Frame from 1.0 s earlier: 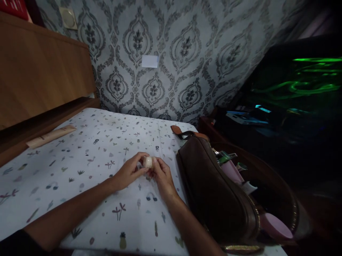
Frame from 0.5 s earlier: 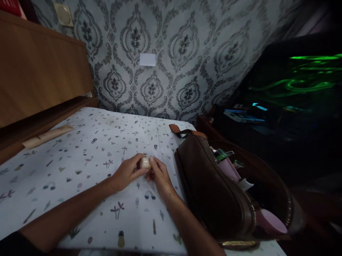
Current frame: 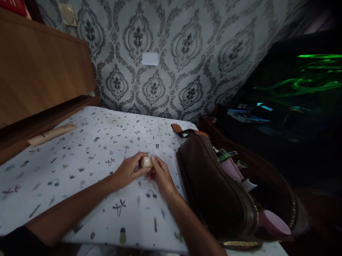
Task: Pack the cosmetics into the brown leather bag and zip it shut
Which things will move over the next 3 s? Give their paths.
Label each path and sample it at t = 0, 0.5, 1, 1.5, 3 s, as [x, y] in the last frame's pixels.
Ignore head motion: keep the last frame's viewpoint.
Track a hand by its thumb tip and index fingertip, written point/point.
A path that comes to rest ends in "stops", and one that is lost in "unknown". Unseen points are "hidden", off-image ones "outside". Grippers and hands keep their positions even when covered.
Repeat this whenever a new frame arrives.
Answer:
small cream and yellow cosmetic jar: [146, 162] [146, 163] [149, 166] [256, 191] [257, 193]
left hand: [149, 168]/[148, 160] [149, 168]/[149, 159] [152, 171]/[152, 158] [237, 197]/[235, 167] [225, 213]/[280, 216]
right hand: [151, 156]/[147, 165] [151, 157]/[146, 163] [151, 167]/[151, 161] [283, 216]/[286, 183] [255, 198]/[265, 202]

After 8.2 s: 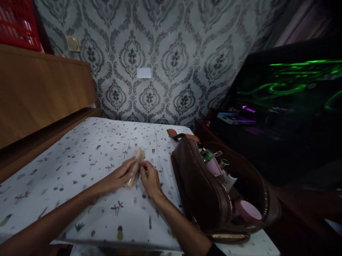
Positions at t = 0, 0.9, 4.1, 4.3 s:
beige cosmetic tube: [135, 168] [137, 173] [145, 167] [148, 167]
left hand: [134, 171]/[136, 158] [140, 163]/[138, 167] [137, 167]/[138, 165] [137, 168]/[137, 163]
right hand: [142, 167]/[137, 166] [135, 183]/[140, 157] [160, 154]/[158, 164] [160, 154]/[156, 163]

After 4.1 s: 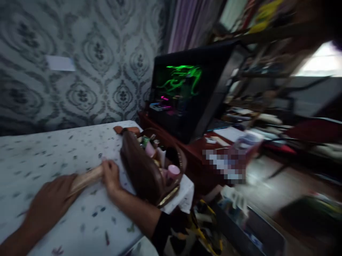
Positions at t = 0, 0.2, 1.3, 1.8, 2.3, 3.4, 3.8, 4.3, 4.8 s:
beige cosmetic tube: [87, 179] [92, 177] [76, 176] [72, 184] [67, 187] [65, 190] [62, 192] [64, 189] [67, 186]
left hand: [75, 185]/[79, 181] [78, 186]/[77, 180] [70, 188]/[65, 184] [64, 194]/[61, 188] [59, 197]/[56, 191] [65, 198]/[54, 194] [55, 194]/[50, 196] [59, 198]/[48, 191] [46, 198]/[48, 190]
right hand: [102, 158]/[103, 168] [102, 157]/[101, 168] [89, 163]/[94, 157] [83, 165]/[91, 175] [78, 170]/[84, 175] [74, 173]/[81, 182] [73, 178]/[77, 179] [75, 174]/[82, 182] [78, 170]/[86, 179]

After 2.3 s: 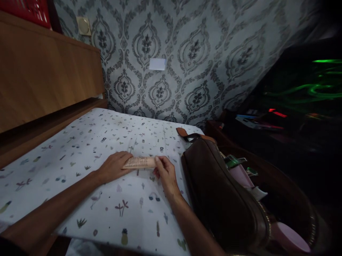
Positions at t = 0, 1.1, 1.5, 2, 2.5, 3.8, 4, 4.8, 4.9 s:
beige cosmetic tube: [141, 163] [140, 165] [139, 165] [139, 163] [141, 162] [140, 160] [140, 160] [139, 156] [139, 155]
left hand: [134, 166]/[132, 160] [136, 170]/[131, 161] [135, 164]/[129, 162] [134, 167]/[129, 158] [127, 161]/[129, 157] [123, 161]/[125, 158] [124, 158]/[128, 153] [129, 159]/[128, 148] [129, 159]/[127, 147]
right hand: [155, 156]/[154, 161] [153, 157]/[151, 166] [151, 160]/[149, 161] [153, 158]/[152, 166] [155, 155]/[154, 166] [153, 158]/[152, 156] [153, 158]/[151, 160] [155, 157]/[153, 154] [156, 157]/[154, 154]

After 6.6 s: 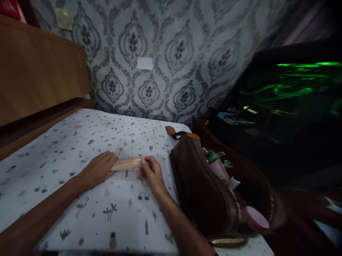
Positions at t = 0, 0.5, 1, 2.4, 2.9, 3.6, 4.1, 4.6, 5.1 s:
beige cosmetic tube: [128, 164] [135, 169] outside [297, 187] [288, 183] [266, 176] [250, 173] [243, 174] [245, 175]
left hand: [116, 167]/[116, 165] [117, 154]/[129, 148] [205, 150]/[204, 117] [236, 161]/[215, 161] [231, 160]/[213, 161] [230, 158]/[219, 154] [223, 157]/[217, 154] [220, 157]/[216, 156] [219, 157]/[216, 157]
right hand: [141, 158]/[141, 163] [132, 181]/[136, 174] [317, 205]/[273, 171] [266, 196]/[258, 183] [260, 193]/[253, 181] [252, 190]/[246, 178] [244, 187]/[235, 170] [238, 185]/[222, 164] [241, 201]/[228, 188]

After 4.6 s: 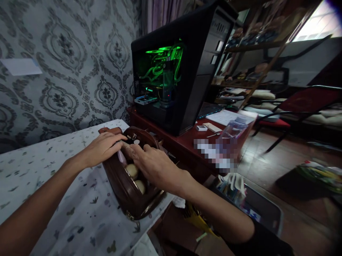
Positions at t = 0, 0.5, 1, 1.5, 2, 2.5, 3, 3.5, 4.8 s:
beige cosmetic tube: [129, 151] [127, 152] [131, 156] [138, 160] stops
left hand: [123, 143]/[128, 141] [122, 143]/[128, 142] [123, 142]/[127, 141] [122, 142]/[128, 140] [127, 139]/[134, 139] [133, 136]/[135, 136] [131, 134]/[131, 135] [131, 133]/[130, 134] [133, 136]/[130, 139]
right hand: [136, 159]/[126, 148] [138, 170]/[131, 166] [142, 162]/[135, 161] [141, 149]/[141, 154] [138, 142]/[136, 142] [139, 140]/[136, 140] [142, 141]/[134, 136] [142, 144]/[137, 143] [143, 148]/[135, 142]

